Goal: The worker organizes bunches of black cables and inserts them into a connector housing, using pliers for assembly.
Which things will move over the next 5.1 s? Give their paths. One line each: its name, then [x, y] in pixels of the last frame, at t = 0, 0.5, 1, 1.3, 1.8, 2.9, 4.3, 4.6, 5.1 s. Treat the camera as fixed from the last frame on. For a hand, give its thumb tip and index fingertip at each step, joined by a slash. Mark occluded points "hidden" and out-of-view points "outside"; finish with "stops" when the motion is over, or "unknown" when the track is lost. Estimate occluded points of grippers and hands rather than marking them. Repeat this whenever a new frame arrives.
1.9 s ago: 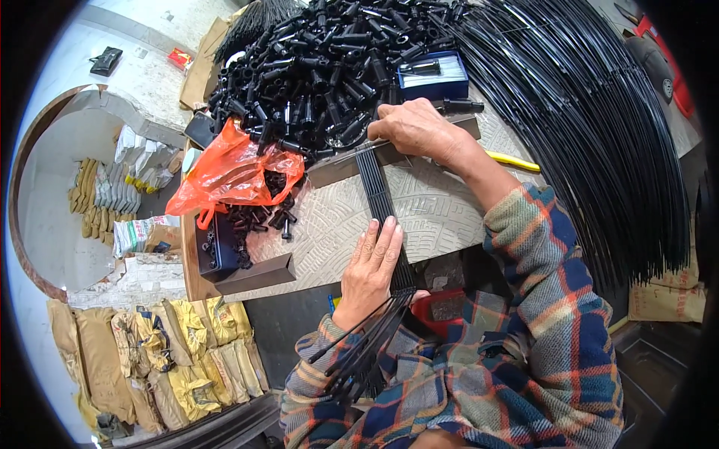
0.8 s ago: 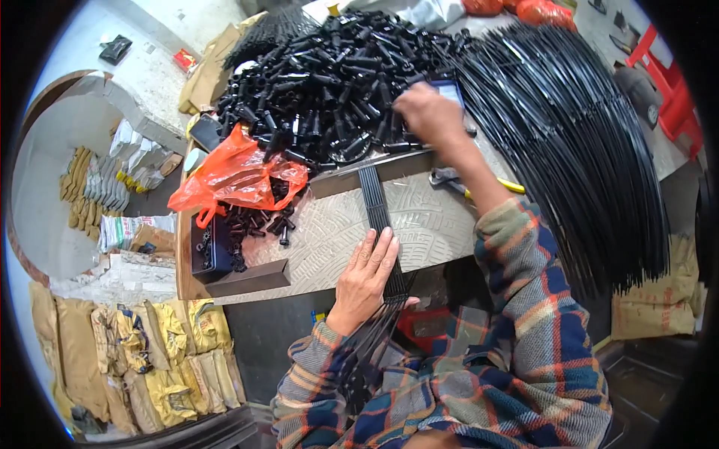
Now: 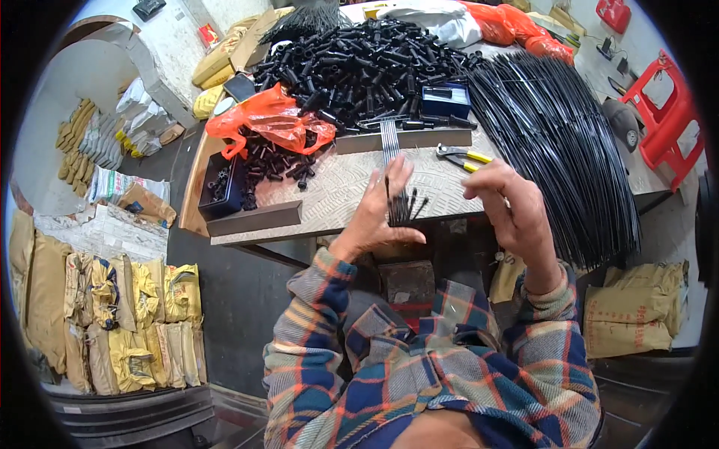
bundle of thin black rods: [397, 193] [403, 190] [401, 192] [402, 185] [403, 188] [394, 193] [355, 214] [404, 255] [399, 293]
thin silver wire: [389, 121] [395, 131] [396, 127] [398, 123] [392, 125] [382, 126] hidden [399, 237] [399, 296]
thin silver wire: hidden [437, 185] [422, 190] [411, 179] [425, 186] [411, 192] hidden [397, 231] [398, 288]
left hand: [421, 234]/[410, 168] [424, 203]/[431, 177] [416, 203]/[426, 177] [412, 192]/[418, 169] [429, 199]/[437, 177] [423, 216]/[422, 188] [369, 235]/[363, 226] [413, 288]/[408, 279] [417, 295]/[421, 288]
right hand: [476, 186]/[465, 177] [454, 198]/[442, 189] [450, 190]/[441, 182] [442, 187]/[429, 172] [462, 184]/[446, 175] [449, 188]/[439, 179] [451, 312]/[446, 302] [417, 323]/[409, 316] [418, 323]/[409, 313]

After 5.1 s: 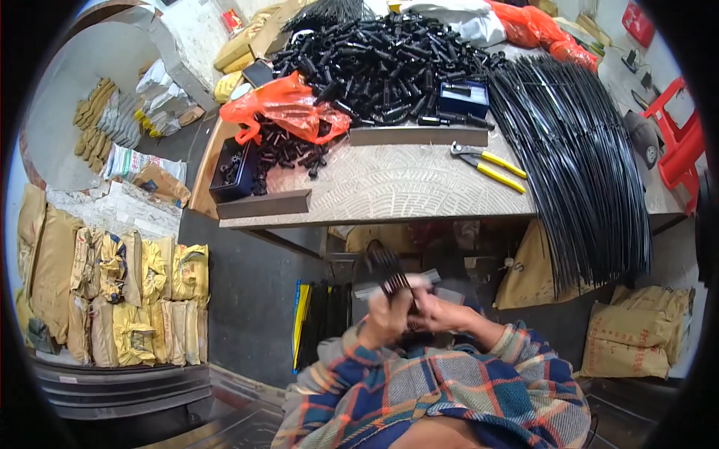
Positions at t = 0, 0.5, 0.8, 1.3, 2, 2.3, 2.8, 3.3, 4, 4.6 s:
bundle of thin black rods: [397, 288] [406, 298] [403, 303] [405, 303] [405, 304] [410, 312] [422, 327] [427, 329] [425, 323] [423, 323]
thin silver wire: [397, 291] [393, 246] [396, 238] [394, 234] [398, 235] [408, 234] [429, 254] [444, 262] [439, 257] [437, 251]
thin silver wire: [395, 283] [391, 240] [395, 233] [393, 229] [397, 230] [402, 229] [418, 251] [435, 260] [433, 253] [429, 247]
long black plastic sleeve: hidden hidden [403, 109] [405, 157] [424, 177] [432, 186] [431, 213] [427, 218] [423, 216] [422, 221]
short black plastic connector: hidden hidden hidden hidden [375, 102] [407, 198] [410, 235] [414, 241] [414, 238] [412, 247]
left hand: [411, 291]/[417, 284] [409, 253]/[418, 258] [404, 244]/[414, 251] [402, 241]/[413, 248] [392, 239]/[410, 241] [389, 239]/[403, 238] [415, 267]/[413, 253] [424, 275]/[413, 253] [424, 267]/[414, 249] [422, 262]/[416, 252]
right hand: [414, 320]/[406, 309] [415, 115]/[409, 108] [404, 117]/[398, 110] [403, 159]/[399, 152] [368, 104]/[373, 104] [409, 190]/[402, 178] [408, 219]/[404, 220] [403, 224]/[412, 227] [398, 225]/[422, 224] [393, 236]/[421, 231]

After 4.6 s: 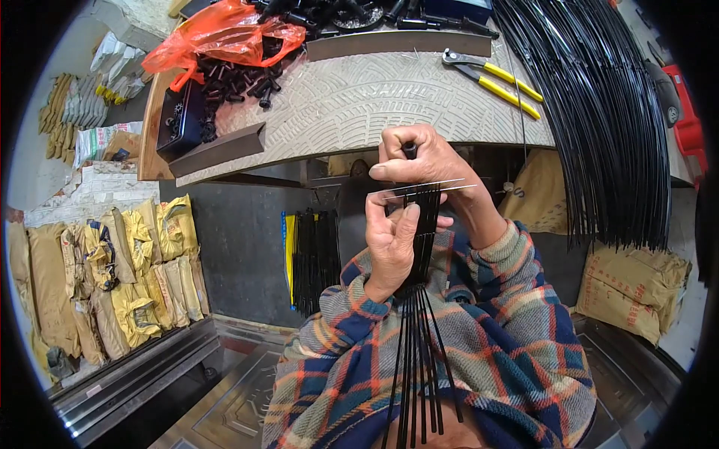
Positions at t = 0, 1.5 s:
bundle of thin black rods: [416, 284] [402, 289]
thin silver wire: [431, 191] [391, 198]
thin silver wire: [420, 185] [388, 190]
long black plastic sleeve: [410, 152] [422, 204]
short black plastic connector: [398, 186] [365, 188]
left hand: [413, 206]/[404, 191] [372, 217]/[358, 197]
right hand: [372, 174]/[409, 165] [384, 222]/[384, 215]

